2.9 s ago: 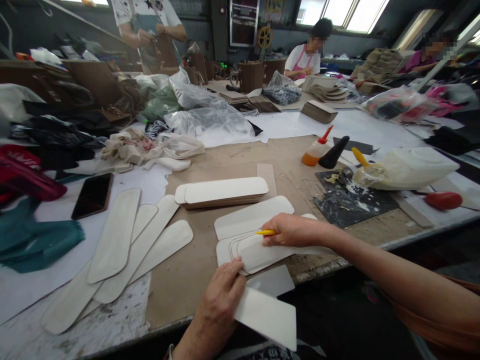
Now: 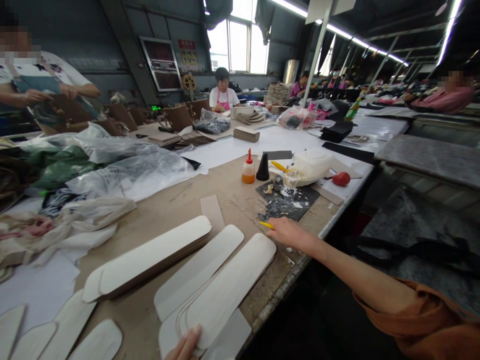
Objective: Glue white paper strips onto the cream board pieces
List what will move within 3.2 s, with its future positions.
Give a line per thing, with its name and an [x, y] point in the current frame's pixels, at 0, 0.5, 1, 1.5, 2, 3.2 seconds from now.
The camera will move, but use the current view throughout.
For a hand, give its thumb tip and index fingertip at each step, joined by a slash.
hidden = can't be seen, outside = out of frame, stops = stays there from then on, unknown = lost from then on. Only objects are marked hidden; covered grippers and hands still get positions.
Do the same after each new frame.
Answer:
yellow-handled glue brush: [271, 227] [283, 233] [281, 252] [278, 270] [277, 272] hidden
white paper strip: [231, 285] [233, 279] [226, 298] [213, 322] [212, 329] [210, 341]
cream rounded board piece: [231, 284] [236, 275] [230, 293] [217, 312] [216, 318] [221, 321]
right hand: [269, 232]/[269, 230] [264, 235]/[271, 237] [253, 253]/[265, 249] [249, 269]/[264, 265] [251, 273]/[266, 272] unknown

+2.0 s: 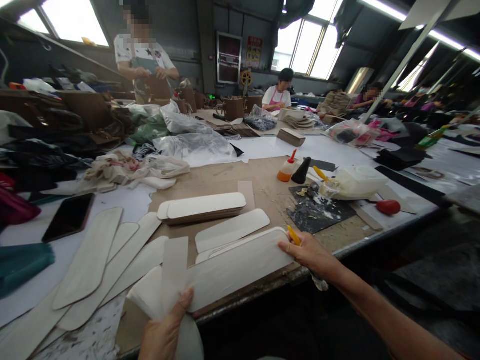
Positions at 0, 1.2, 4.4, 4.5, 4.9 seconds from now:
yellow-handled glue brush: [302, 250] hidden [308, 272] [304, 272] [303, 271]
bundle of white paper strips: [169, 300] [157, 322] hidden hidden [155, 312]
cream rounded board piece: [239, 267] [244, 268] [233, 276] [232, 276] [246, 269]
left hand: [193, 284]/[184, 286] [178, 288]/[183, 288] unknown

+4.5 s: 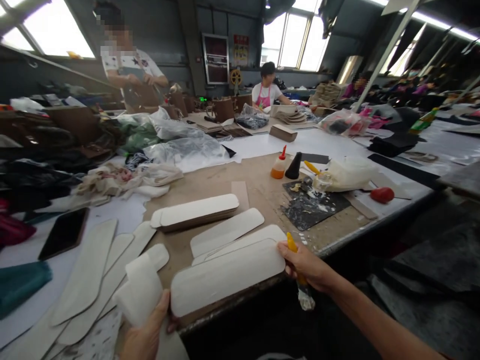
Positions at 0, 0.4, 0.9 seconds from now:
yellow-handled glue brush: [297, 268] [298, 266] [281, 264]
bundle of white paper strips: hidden [151, 318] [139, 328]
white paper strip: [228, 277] [238, 272] [216, 275]
cream rounded board piece: [228, 277] [238, 272] [216, 275]
right hand: [277, 244]/[283, 259] [274, 249]/[282, 257] [256, 249]/[270, 257]

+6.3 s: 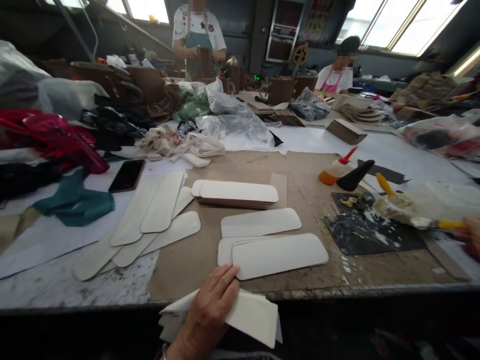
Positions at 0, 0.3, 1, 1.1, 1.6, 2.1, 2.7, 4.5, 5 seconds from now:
yellow-handled glue brush: hidden [350, 253] [353, 258] [360, 259] [271, 284] [342, 266] [299, 275] [297, 296] [312, 317]
bundle of white paper strips: [229, 315] [228, 320] [231, 318] [230, 318] [234, 324] [231, 327] [232, 328] hidden [258, 309]
white paper strip: hidden hidden hidden hidden hidden hidden hidden [278, 273] [299, 271]
left hand: [230, 294]/[240, 284] [228, 296]/[238, 286] [226, 297]/[237, 286] [225, 298]/[238, 287] [226, 307]/[237, 291] [224, 303]/[237, 293] [223, 303]/[236, 294] unknown

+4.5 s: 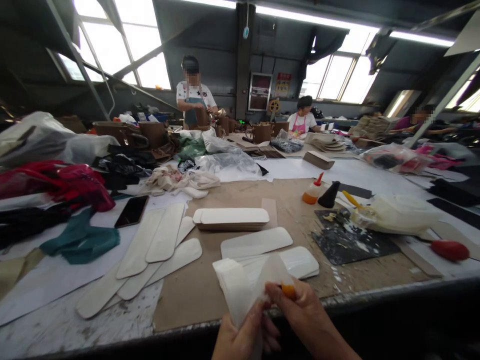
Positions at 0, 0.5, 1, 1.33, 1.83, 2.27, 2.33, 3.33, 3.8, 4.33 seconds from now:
yellow-handled glue brush: [288, 291] [301, 306] [268, 267] [263, 263] [259, 263] [272, 260] [283, 257] [313, 253] [313, 252] [322, 256]
bundle of white paper strips: hidden [261, 320] [245, 352] [244, 336] [243, 334] [243, 331] [243, 328] hidden hidden [250, 330]
white paper strip: [271, 275] [289, 274] [265, 281] [266, 279] [269, 276] [270, 277] [270, 278] [271, 276] [270, 276] [274, 274]
right hand: [268, 283]/[271, 303] [284, 272]/[287, 283] [260, 280]/[275, 279] [259, 275]/[268, 276] [258, 276]/[264, 277] [271, 274]/[276, 272] [282, 270]/[287, 269] [304, 255]/[307, 258] [304, 255]/[309, 257] [315, 254]/[315, 260]

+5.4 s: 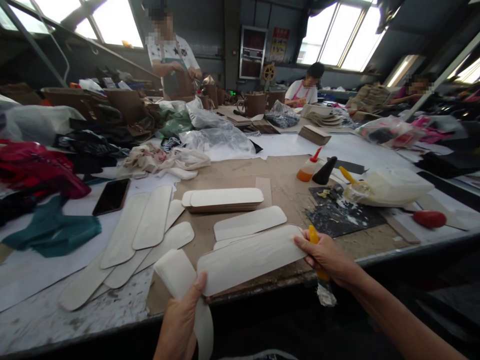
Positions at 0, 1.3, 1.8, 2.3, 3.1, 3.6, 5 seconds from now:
yellow-handled glue brush: [319, 263] [306, 264] [300, 253] [284, 249] [259, 244] [319, 233] [251, 257]
bundle of white paper strips: [187, 295] [175, 300] [156, 310] [151, 307] [231, 304] [233, 303] [234, 306]
white paper strip: [252, 260] [244, 261] [229, 246] [143, 219] stops
cream rounded board piece: [252, 260] [244, 261] [229, 246] [143, 219] stops
left hand: [207, 274]/[207, 273] [198, 277]/[199, 278] [165, 270]/[168, 270] [158, 268]/[164, 265] [219, 286]/[232, 273] stops
right hand: [292, 237]/[304, 249] [282, 239]/[294, 250] [277, 228]/[279, 245] unknown

